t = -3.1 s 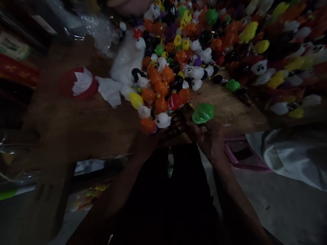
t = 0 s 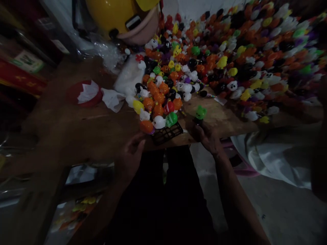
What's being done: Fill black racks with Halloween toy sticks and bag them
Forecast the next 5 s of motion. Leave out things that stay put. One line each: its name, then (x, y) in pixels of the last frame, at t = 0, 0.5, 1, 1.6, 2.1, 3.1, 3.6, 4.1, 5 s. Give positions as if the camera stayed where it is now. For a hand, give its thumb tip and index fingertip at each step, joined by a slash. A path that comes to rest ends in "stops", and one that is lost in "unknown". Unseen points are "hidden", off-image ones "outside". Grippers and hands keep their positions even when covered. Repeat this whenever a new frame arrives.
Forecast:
green monster toy stick: (201, 113) (189, 113) (178, 112) (182, 110) stops
left hand: (144, 139)/(143, 133) (174, 118)/(177, 114) (174, 117)/(176, 114) (140, 141)/(138, 138) (155, 138)/(153, 137) (156, 132)/(155, 130) (152, 134)/(151, 135) (152, 134)/(153, 130) (155, 140)/(154, 137)

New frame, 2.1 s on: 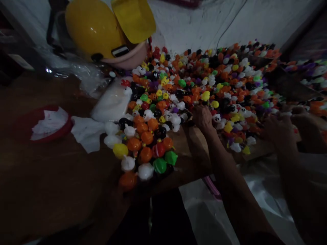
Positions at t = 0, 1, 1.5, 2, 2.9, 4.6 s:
white ghost toy stick: hidden hidden hidden hidden (175, 166) (140, 196)
left hand: (138, 180)/(135, 176) (138, 173)/(138, 168) (134, 177)/(133, 174) (134, 176)/(136, 169) (137, 185)/(137, 181) unknown
right hand: (195, 111)/(191, 113) (188, 141)/(187, 143) (177, 126)/(174, 125) (195, 118)/(191, 117) (184, 166)/(183, 162) (149, 188)/(147, 186)

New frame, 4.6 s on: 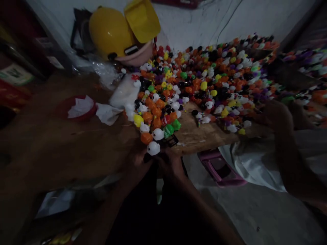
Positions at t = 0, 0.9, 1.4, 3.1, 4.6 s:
white skull toy stick: (199, 116) (189, 118) (184, 146) (157, 143) (157, 143)
right hand: (158, 154)/(157, 153) (189, 125)/(188, 128) (171, 149)/(172, 149) (185, 104)/(182, 104) (195, 141)/(192, 135)

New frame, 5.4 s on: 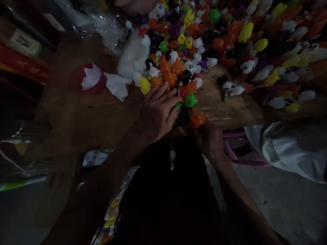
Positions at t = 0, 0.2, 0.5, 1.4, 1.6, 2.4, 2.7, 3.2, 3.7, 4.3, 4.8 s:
orange pumpkin toy stick: (192, 114) (189, 115) (189, 116) (178, 115) stops
black-headed toy stick: hidden hidden hidden hidden hidden hidden hidden hidden (194, 105) (199, 105) (203, 112)
left hand: (176, 107)/(182, 101) (175, 107)/(182, 103) (177, 106)/(183, 102) (199, 115)/(197, 92) (195, 112)/(198, 85) (181, 109)/(186, 86) (183, 110)/(188, 86) (185, 110)/(189, 87) (182, 111)/(185, 85) (185, 105)/(193, 87) (189, 93)/(195, 75)

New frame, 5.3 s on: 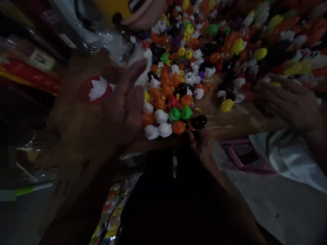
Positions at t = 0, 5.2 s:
black-headed toy stick: (199, 122) (185, 127)
right hand: (187, 130)/(186, 127) (190, 136)/(187, 133)

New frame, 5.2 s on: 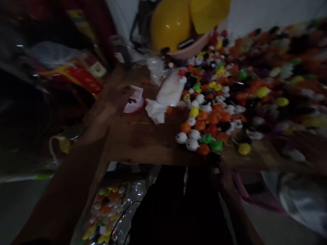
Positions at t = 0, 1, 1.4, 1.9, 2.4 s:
small printed paper label: hidden (215, 128) (205, 129) (195, 129) (197, 123)
right hand: (210, 163)/(206, 159) (207, 148)/(212, 130) (229, 156)/(233, 135) (222, 140)/(211, 127) (237, 149)/(228, 132)

